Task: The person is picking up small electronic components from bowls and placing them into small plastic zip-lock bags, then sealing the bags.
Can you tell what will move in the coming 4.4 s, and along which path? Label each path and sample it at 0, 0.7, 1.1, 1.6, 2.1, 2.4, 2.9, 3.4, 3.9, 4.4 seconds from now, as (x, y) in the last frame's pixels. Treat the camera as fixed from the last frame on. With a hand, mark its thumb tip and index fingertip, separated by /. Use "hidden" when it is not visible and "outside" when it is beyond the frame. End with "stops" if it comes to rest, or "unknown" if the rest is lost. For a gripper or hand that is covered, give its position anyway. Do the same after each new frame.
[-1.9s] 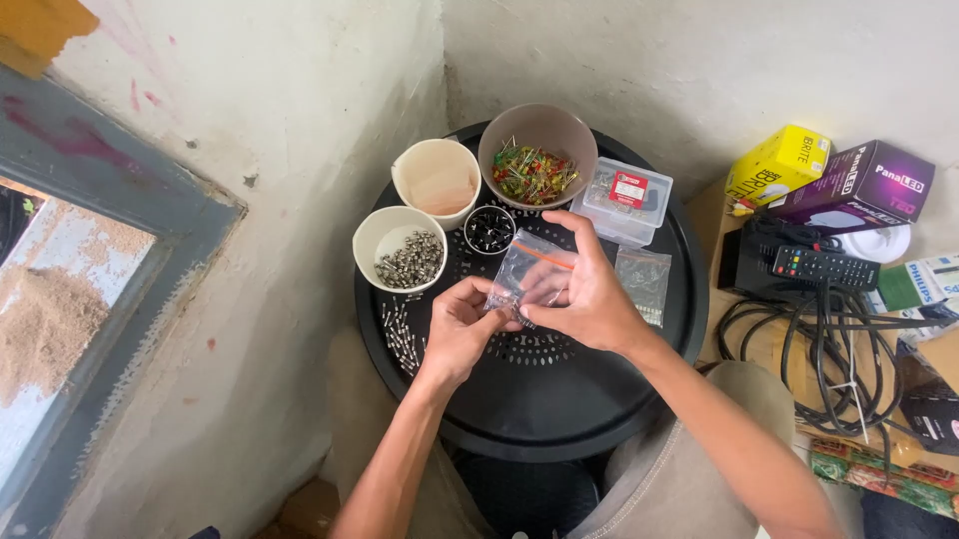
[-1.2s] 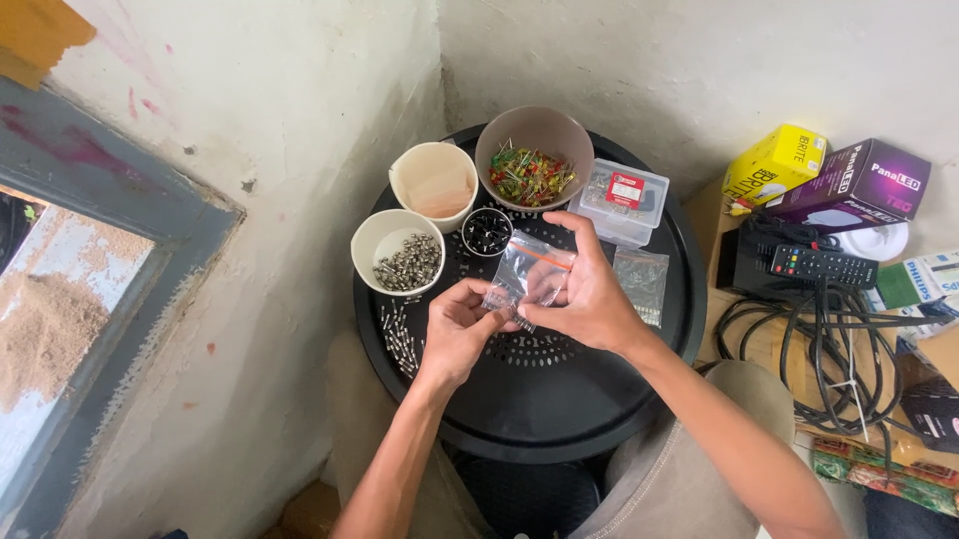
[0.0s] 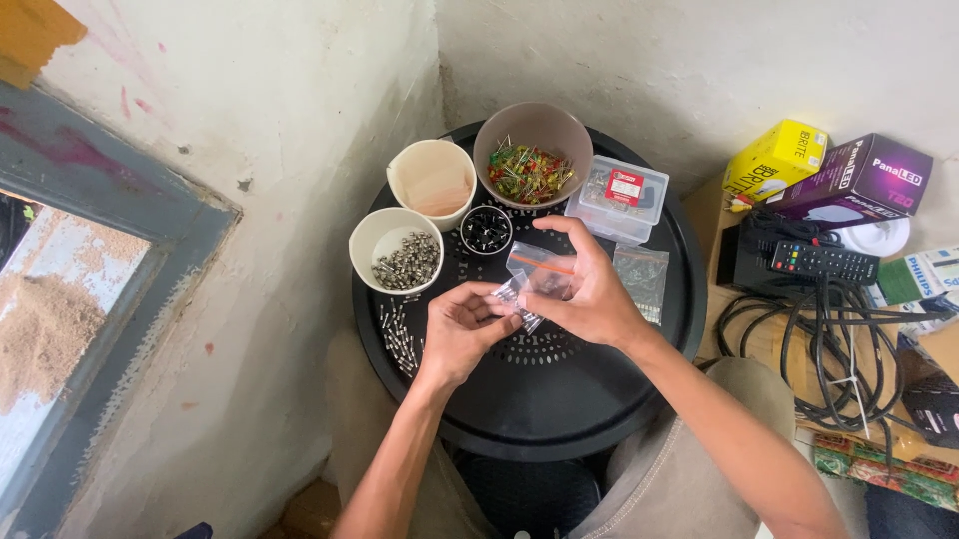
clear zip-lock bag of fuses: (532, 284) (538, 282) (535, 281) (529, 274) (523, 286) (521, 282) (520, 285) (528, 276) (536, 270) (542, 268)
left hand: (525, 320)/(512, 289) (515, 310)/(502, 287) (524, 321)/(511, 287) (510, 303)/(510, 287) (507, 310)/(501, 299) (511, 315)/(501, 299) (532, 325)/(513, 306) (516, 306)/(516, 291) (486, 292)/(510, 290) (499, 291)/(508, 286)
right hand: (526, 300)/(530, 219) (530, 299)/(533, 228) (525, 299)/(527, 226) (543, 270)/(552, 224) (529, 289)/(533, 240) (528, 278)/(534, 234) (529, 280)/(534, 233) (542, 269)/(549, 227) (550, 262)/(558, 224) (553, 261)/(562, 221)

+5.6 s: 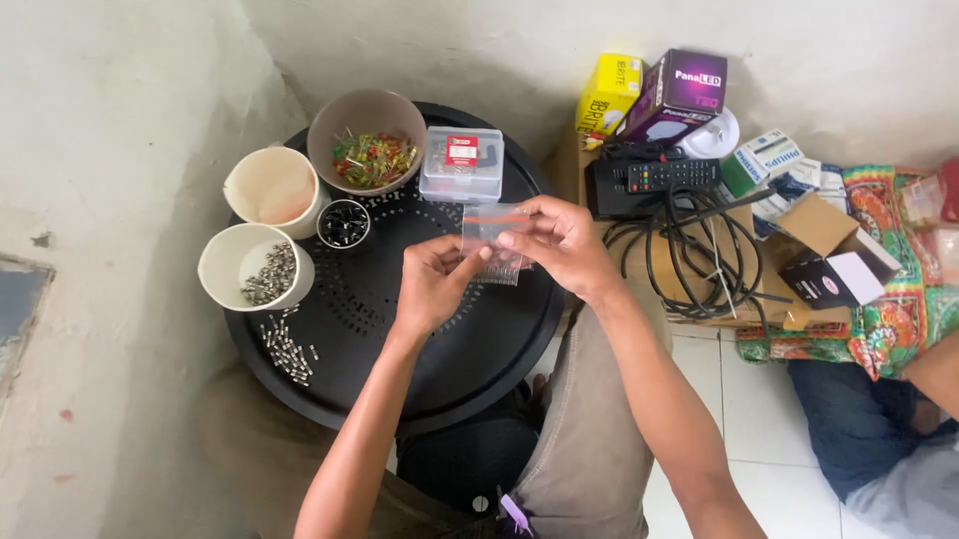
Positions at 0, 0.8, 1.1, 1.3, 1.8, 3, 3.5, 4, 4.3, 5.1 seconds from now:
clear zip-lock bag of fuses: (494, 240) (521, 238) (524, 238) (524, 238) (523, 239) (522, 235) (529, 231) stops
bunch of small glass fuses: (288, 355) (288, 355) (288, 355) (288, 355) (288, 355) (288, 355) (288, 355) (288, 355) (314, 361) (331, 353)
left hand: (493, 249)/(492, 244) (507, 240)/(509, 232) (509, 251)/(504, 235) (505, 253)/(500, 234) (504, 257)/(496, 231) (507, 262)/(507, 252) (425, 282)/(424, 273) (303, 355)/(302, 339) (313, 368)/(321, 342) (329, 358)/(331, 350)
right hand: (496, 241)/(503, 218) (539, 243)/(542, 215) (546, 243)/(550, 209) (546, 244)/(553, 208) (541, 245)/(549, 210) (531, 249)/(531, 235) (514, 250)/(503, 248) (390, 343)/(381, 332) (333, 362)/(314, 356) (347, 340)/(348, 353)

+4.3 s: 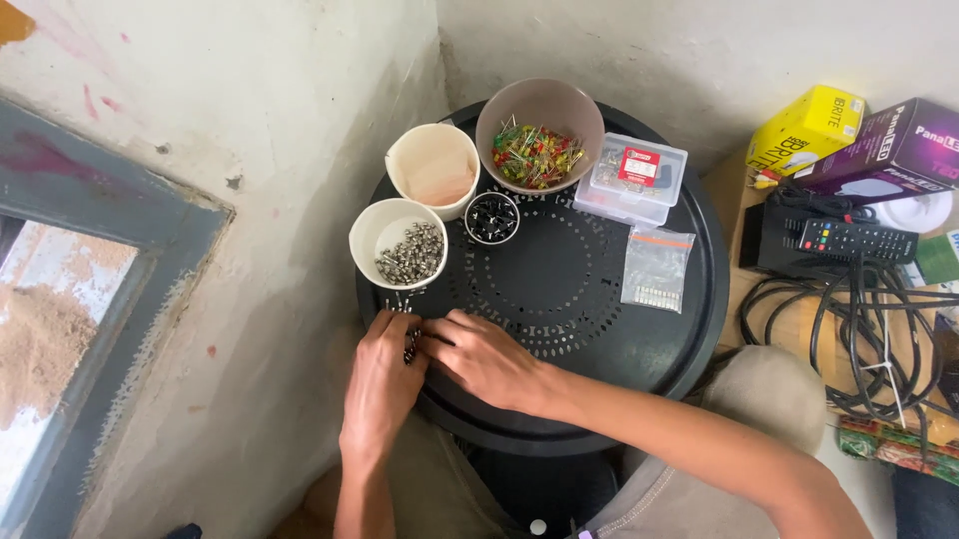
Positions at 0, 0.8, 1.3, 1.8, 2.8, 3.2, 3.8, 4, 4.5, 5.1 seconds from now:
bunch of small glass fuses: (411, 344) (425, 339) (431, 335) (433, 337) (565, 265) (582, 255) (589, 252) (596, 255) stops
left hand: (410, 353)/(422, 327) (425, 345)/(425, 336) (422, 345)/(425, 335) (424, 343)/(426, 336) (556, 267)/(558, 258) (572, 256)/(575, 247) (577, 263)/(581, 246) (564, 270)/(573, 252) (579, 268)/(585, 246) (564, 284)/(573, 263)
right hand: (436, 355)/(417, 343) (449, 332)/(446, 345) (443, 339)/(444, 348) (452, 338)/(450, 349) (571, 276)/(571, 274) (585, 266)/(583, 258) (588, 264)/(581, 255) (591, 266)/(570, 243) (602, 265)/(578, 239) (594, 267)/(585, 245)

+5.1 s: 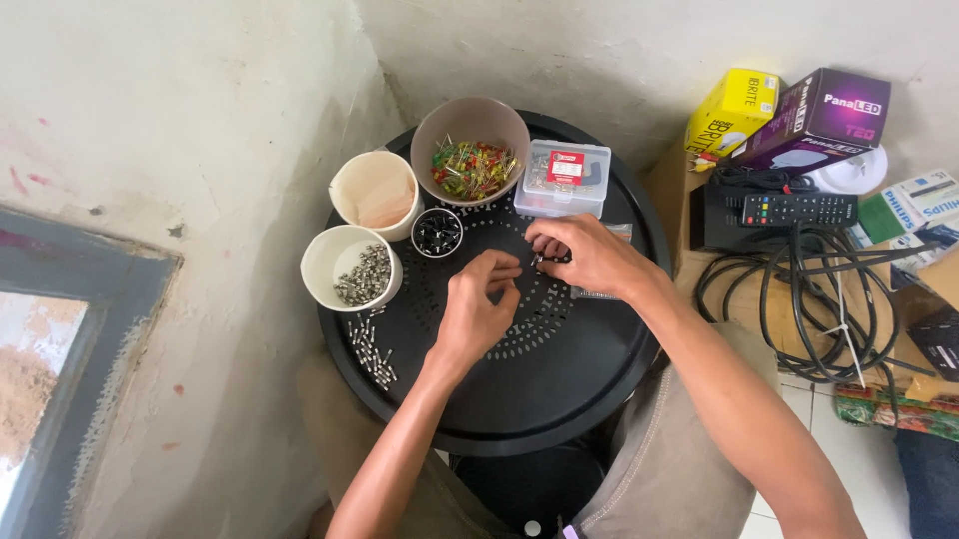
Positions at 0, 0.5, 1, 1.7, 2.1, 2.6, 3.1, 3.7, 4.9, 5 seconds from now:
left hand: (510, 288)/(517, 266) (395, 374)/(388, 346) (388, 372)/(393, 356) (411, 355)/(414, 345) (414, 346)/(420, 339) (456, 322)/(462, 309) (463, 319)/(467, 305) (449, 331)/(449, 317) (451, 290)/(454, 274) (455, 292)/(459, 277)
right hand: (540, 268)/(528, 248) (525, 273)/(525, 261) (535, 269)/(534, 271) stops

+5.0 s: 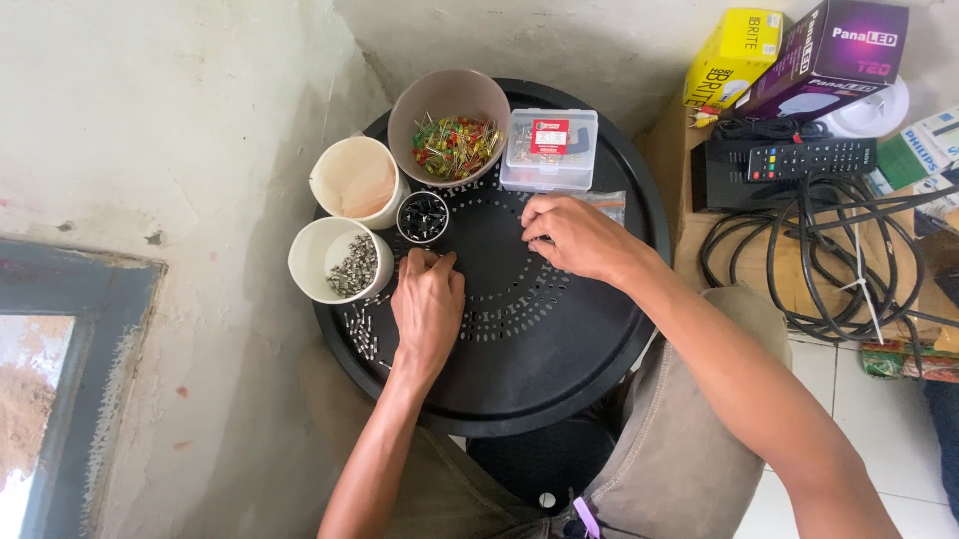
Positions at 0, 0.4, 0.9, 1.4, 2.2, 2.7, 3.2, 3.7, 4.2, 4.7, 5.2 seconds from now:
left hand: (445, 276)/(450, 259) (483, 272)/(491, 263) (527, 239)/(529, 229) (522, 249)/(524, 228) (515, 244)/(519, 226) (511, 247)/(518, 227) (512, 247)/(519, 226) (509, 248)/(517, 227) (456, 281)/(451, 267) (429, 279)/(435, 255) (425, 289)/(436, 263)
right hand: (533, 242)/(527, 242) (535, 241)/(525, 243) (546, 243)/(514, 211) (538, 245)/(514, 218) (533, 244)/(516, 213) (525, 245)/(510, 216) (523, 245)/(508, 219) (524, 245)/(509, 220) (529, 245)/(519, 225) stops

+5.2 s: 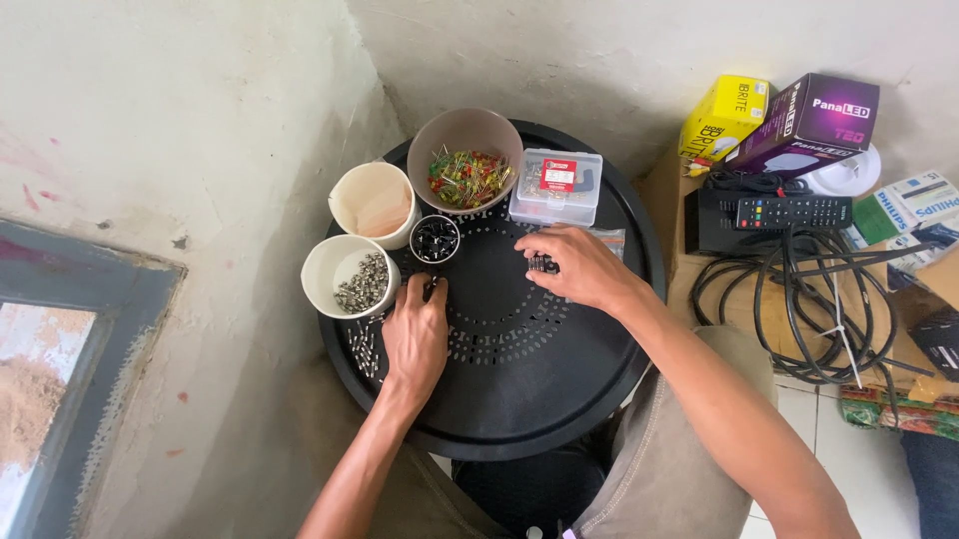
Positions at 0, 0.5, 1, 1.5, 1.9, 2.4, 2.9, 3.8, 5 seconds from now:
left hand: (430, 310)/(442, 286) (499, 279)/(504, 271) (512, 283)/(514, 267) (520, 284)/(517, 263) (523, 281)/(518, 262) (520, 278)/(517, 257) (519, 276)/(520, 256) (496, 296)/(499, 271) (392, 333)/(396, 319)
right hand: (535, 274)/(526, 256) (531, 273)/(520, 252) (533, 273)/(521, 252) (533, 273)/(520, 252) (534, 274)/(521, 252) (541, 278)/(524, 244) (542, 276)/(525, 247) (524, 284)/(514, 255) (515, 287)/(507, 253)

